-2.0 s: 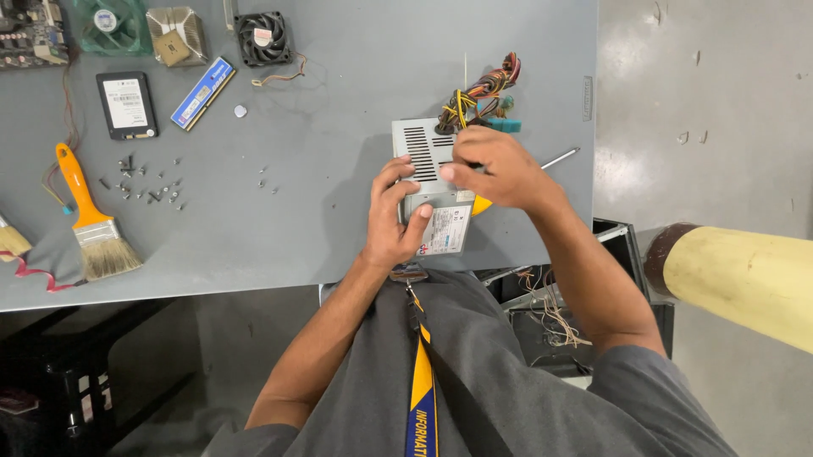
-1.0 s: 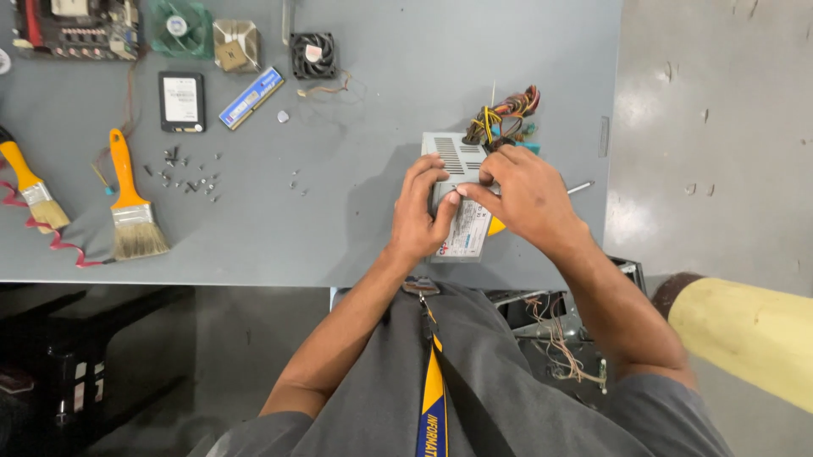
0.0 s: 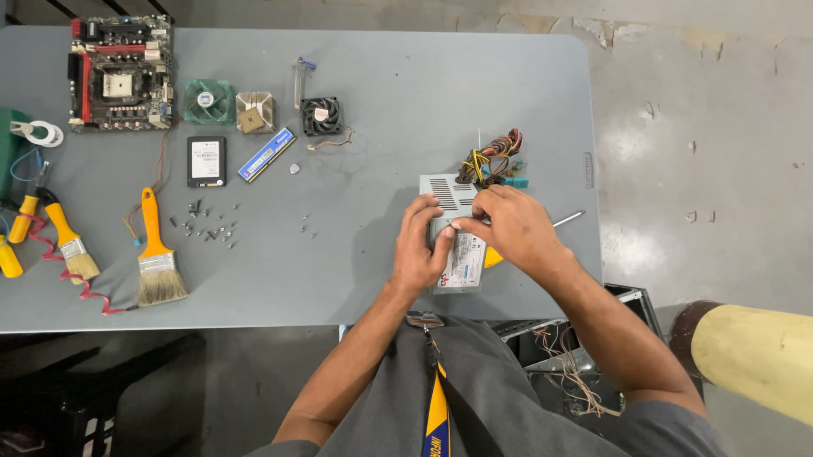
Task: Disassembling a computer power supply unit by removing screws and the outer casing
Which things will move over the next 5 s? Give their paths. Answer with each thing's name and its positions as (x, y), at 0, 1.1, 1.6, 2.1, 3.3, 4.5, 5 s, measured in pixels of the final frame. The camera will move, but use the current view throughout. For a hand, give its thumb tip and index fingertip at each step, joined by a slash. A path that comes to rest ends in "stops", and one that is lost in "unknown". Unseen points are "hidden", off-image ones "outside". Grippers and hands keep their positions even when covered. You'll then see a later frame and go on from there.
grey metal power supply cover with label: (461, 258) (460, 249) (454, 209) (451, 204) (449, 204) (457, 205) (457, 206)
large orange-handled paintbrush: (156, 250) (156, 250) (156, 250) (156, 250) (138, 253) hidden hidden
left hand: (447, 228)/(439, 213) (448, 217)/(438, 200) (440, 170)/(431, 156) (433, 165)/(428, 157) (165, 281)/(158, 285) (428, 223)/(416, 202) (415, 226)/(401, 208)
right hand: (459, 221)/(480, 219) (461, 211)/(479, 204) (455, 178)/(467, 174) (452, 149)/(460, 155) (442, 167)/(450, 151) (730, 217)/(762, 191) (450, 107)/(434, 80)

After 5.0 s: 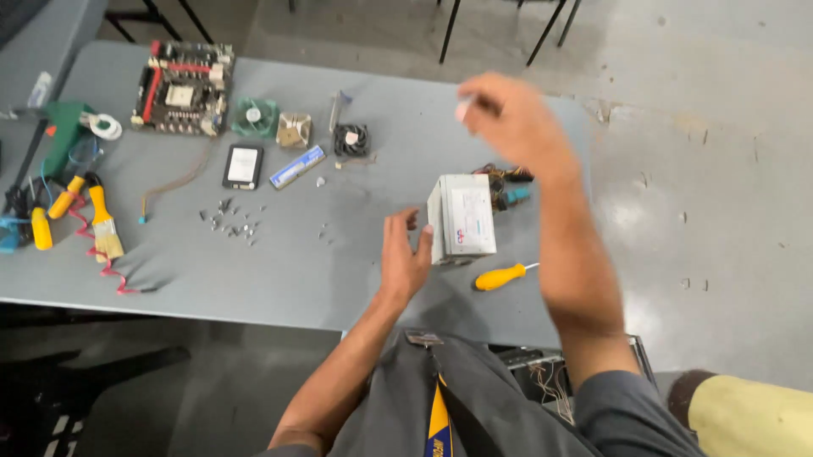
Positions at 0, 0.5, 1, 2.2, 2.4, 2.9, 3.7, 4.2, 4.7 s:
power supply unit with coloured cables: (457, 220) (457, 220) (460, 225) (445, 219) (432, 221) (407, 232) (410, 224) stops
grey metal power supply cover with label: (467, 216) (467, 216) (468, 222) (483, 214) (490, 209) (527, 227) (551, 230) (508, 208) (508, 208)
left hand: (428, 233)/(416, 217) (418, 230)/(405, 218) (451, 178)/(446, 180) (415, 184)/(422, 191) (399, 184)/(407, 190) (364, 201)/(367, 204) (363, 200)/(365, 200) (364, 256)/(354, 248) (395, 242)/(368, 244)
right hand: (471, 124)/(460, 103) (555, 213)/(548, 211) (481, 173)/(478, 175) (488, 157)/(510, 181) (488, 151)/(505, 176) (537, 157)/(551, 187) (624, 208)/(598, 222) (593, 198)/(588, 205) (483, 298)/(488, 271)

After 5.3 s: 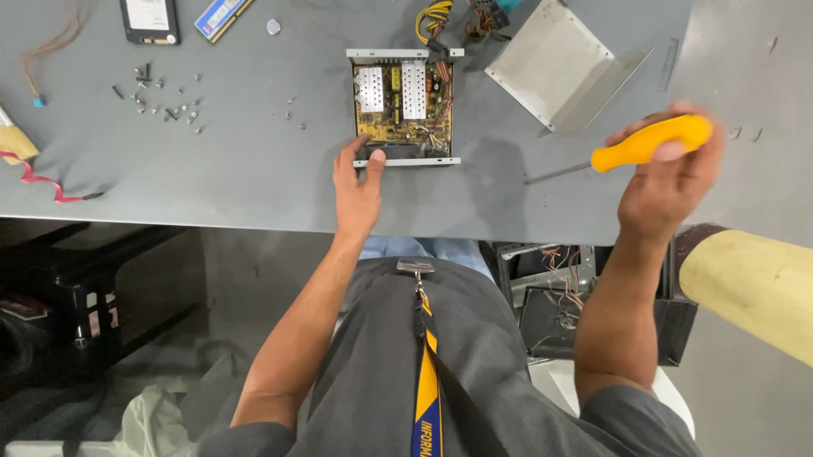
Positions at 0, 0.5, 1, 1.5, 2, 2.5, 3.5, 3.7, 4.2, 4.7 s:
power supply unit with coloured cables: (404, 107) (398, 124) (398, 128) (400, 119) (400, 104) (399, 106) (396, 142) (395, 143) (398, 141) (401, 137)
yellow-handled screwdriver: (616, 155) (613, 137) (597, 138) (566, 142) (534, 240) (419, 275) (408, 240) stops
left hand: (377, 154)/(367, 138) (373, 178)/(367, 155) (376, 185)/(367, 161) (376, 170)/(370, 150) (382, 153)/(369, 140) (390, 166)/(415, 143) (414, 169)/(416, 159) stops
right hand: (662, 137)/(663, 114) (714, 132)/(693, 90) (690, 125)/(669, 90) (591, 143)/(618, 118) (536, 287)/(546, 267) (415, 300)/(413, 293) (411, 264)/(397, 261) stops

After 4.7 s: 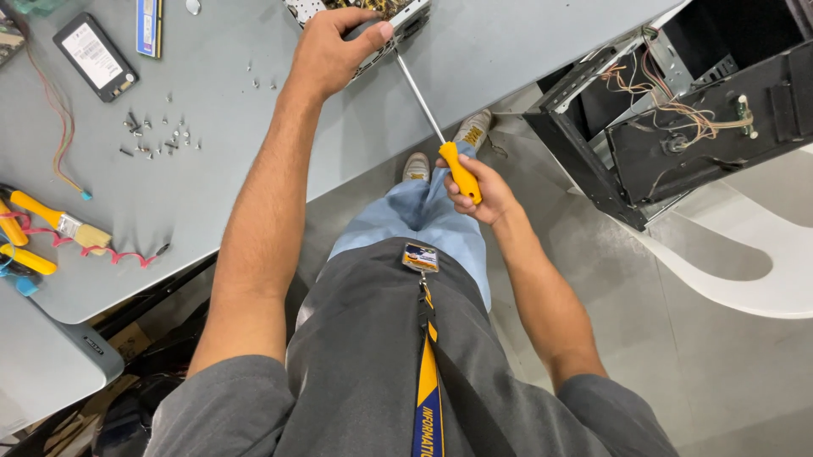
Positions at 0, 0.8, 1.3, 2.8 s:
power supply unit with coloured cables: (360, 10) (354, 9) (353, 7) outside
right hand: (458, 157)/(437, 167) (452, 152)/(441, 169) (463, 151)/(440, 159) (450, 160)/(449, 149)

